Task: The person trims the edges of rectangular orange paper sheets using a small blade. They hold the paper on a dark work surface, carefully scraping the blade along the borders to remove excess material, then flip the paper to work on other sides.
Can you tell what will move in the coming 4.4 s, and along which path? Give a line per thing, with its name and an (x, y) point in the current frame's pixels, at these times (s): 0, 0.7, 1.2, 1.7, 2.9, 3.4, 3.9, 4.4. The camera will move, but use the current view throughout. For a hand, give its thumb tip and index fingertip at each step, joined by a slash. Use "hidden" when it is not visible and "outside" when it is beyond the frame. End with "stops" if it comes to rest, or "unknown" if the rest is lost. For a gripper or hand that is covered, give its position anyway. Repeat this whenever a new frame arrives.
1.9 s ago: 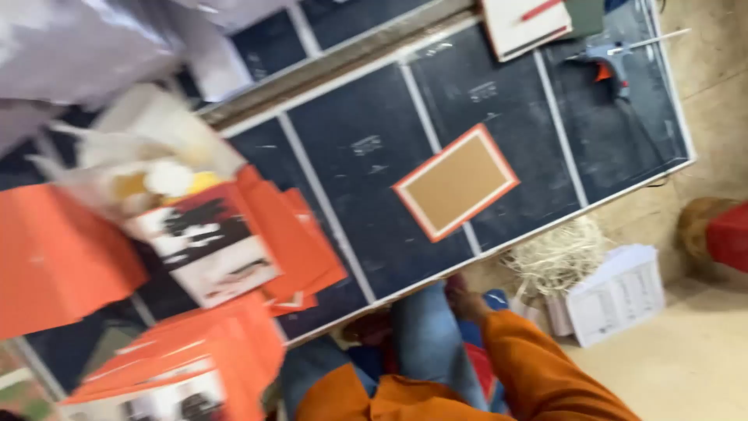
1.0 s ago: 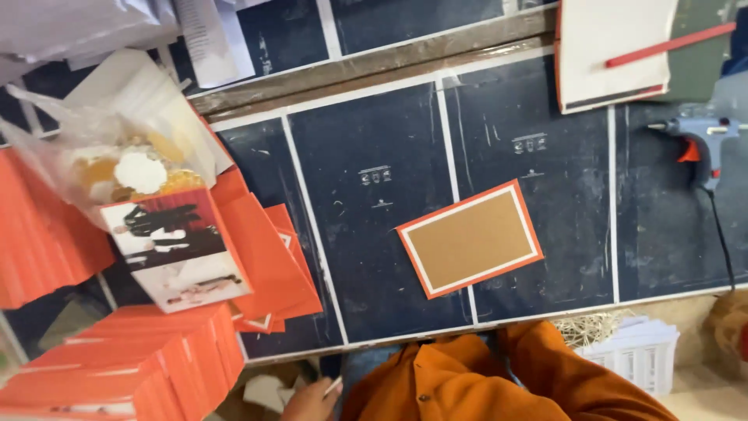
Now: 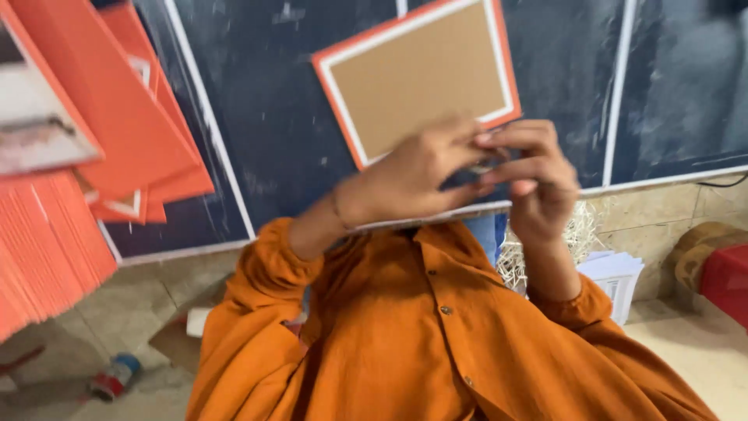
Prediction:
small blade with white handle: (489, 164) (546, 145) (506, 171) (513, 213) (425, 269) (453, 231) (471, 120) (384, 29)
orange card with brown back: (418, 80) (405, 94) (383, 157) (375, 177) (372, 167) (409, 164) (401, 103) outside
left hand: (486, 190)/(493, 159) (404, 149)/(352, 62) (331, 152)/(322, 143) (300, 188)/(296, 174) (257, 127)/(257, 112) (353, 161)/(322, 156) (291, 107)/(281, 86) (164, 140)/(103, 132)
right hand: (524, 194)/(484, 172) (529, 134)/(532, 116) (457, 184)/(488, 178) (467, 210)/(487, 208) (404, 269)/(380, 257) (421, 222)/(428, 229) (434, 106)/(447, 102) outside

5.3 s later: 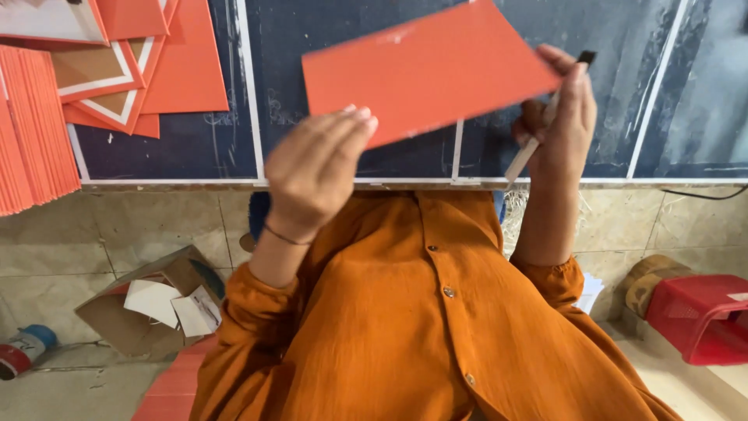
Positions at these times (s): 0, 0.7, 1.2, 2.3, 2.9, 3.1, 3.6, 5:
small blade with white handle: (548, 119) (572, 128) (548, 126) (549, 149) (540, 38) (544, 99) (579, 145) (521, 148)
orange card with brown back: (427, 72) (425, 95) (423, 97) (419, 100) hidden hidden hidden hidden
orange card with brown back: (131, 18) (131, 18) hidden hidden (138, 43) outside (411, 110) (411, 109)
left hand: (369, 126)/(368, 121) (344, 101)/(331, 65) (313, 135)/(311, 112) (332, 145)/(331, 119) (166, 22)/(127, 3) outside (264, 69)/(281, 41) (373, 148)/(342, 100)
right hand: (579, 71)/(537, 55) (558, 122)/(566, 104) (534, 118)/(535, 105) (516, 126)/(530, 127) outside (546, 39)/(513, 29) (593, 93)/(582, 70) (500, 144)/(523, 118)

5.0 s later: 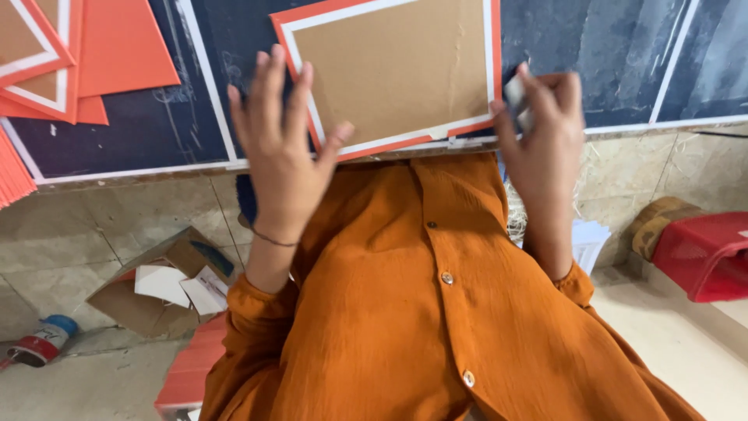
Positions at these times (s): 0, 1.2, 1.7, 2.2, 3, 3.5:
small blade with white handle: (521, 103) (549, 81) (492, 83) (489, 80) (471, 82) (257, 71)
orange card with brown back: (49, 89) (49, 89) (49, 89) (49, 89) (49, 89) outside
orange card with brown back: (26, 41) outside hidden hidden (14, 12) (14, 12)
left hand: (351, 119)/(308, 65) outside unknown
right hand: (497, 100)/(522, 66) (540, 29)/outside (469, 76)/(449, 58) (465, 72)/(449, 57) (446, 78)/(429, 67) (174, 35)/(187, 43)

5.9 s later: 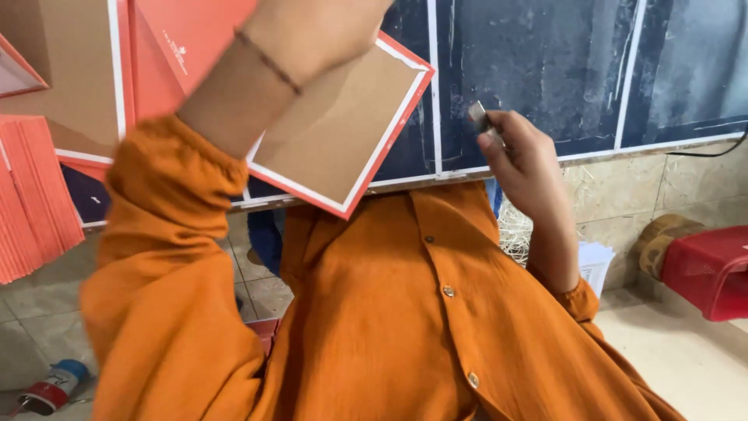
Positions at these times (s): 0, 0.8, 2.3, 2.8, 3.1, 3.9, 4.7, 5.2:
small blade with white handle: (487, 126) hidden (430, 142) (324, 82) (317, 87) (333, 76) (366, 78) (392, 29)
right hand: (486, 136)/(482, 125) (465, 123)/(457, 90) (431, 109)/(437, 97) (329, 12)/(333, 19) (317, 23)/(324, 27) (363, 1)/outside (366, 36)/outside (391, 11)/outside

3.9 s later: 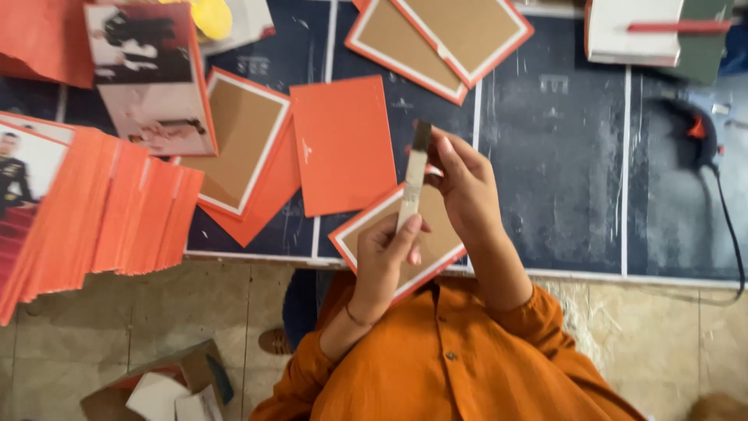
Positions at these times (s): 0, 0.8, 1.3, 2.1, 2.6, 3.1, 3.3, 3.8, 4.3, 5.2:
small blade with white handle: (414, 181) (435, 186) (457, 161) (442, 183) (442, 180) (443, 183) hidden hidden hidden (456, 205)
left hand: (416, 216)/(432, 230) (415, 209)/(424, 248) (444, 200)/(446, 211) (443, 199)/(423, 172) (439, 199)/(421, 172) (442, 204)/(422, 177) (440, 205)/(422, 180) (438, 203)/(418, 184) (442, 207)/(416, 187) (448, 211)/(414, 191)
right hand: (443, 143)/(425, 129) (442, 161)/(434, 139) (459, 151)/(456, 124) (450, 192)/(444, 176) (451, 189)/(445, 173) (449, 189)/(443, 175) (452, 191)/(444, 180) (455, 197)/(453, 192) (459, 201)/(455, 194) (466, 209)/(457, 197)

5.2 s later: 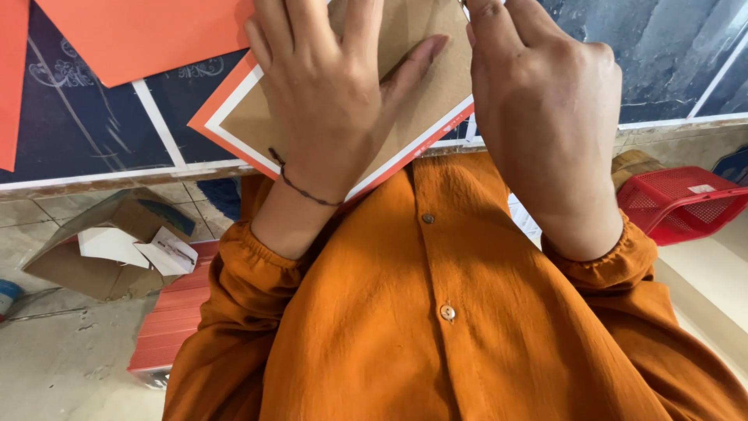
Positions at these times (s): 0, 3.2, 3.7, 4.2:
small blade with white handle: (465, 11) (501, 81) (509, 93) (530, 91)
right hand: (485, 21)/outside (525, 98)/(514, 74) (524, 112)/(520, 87) (537, 111)/(550, 77)

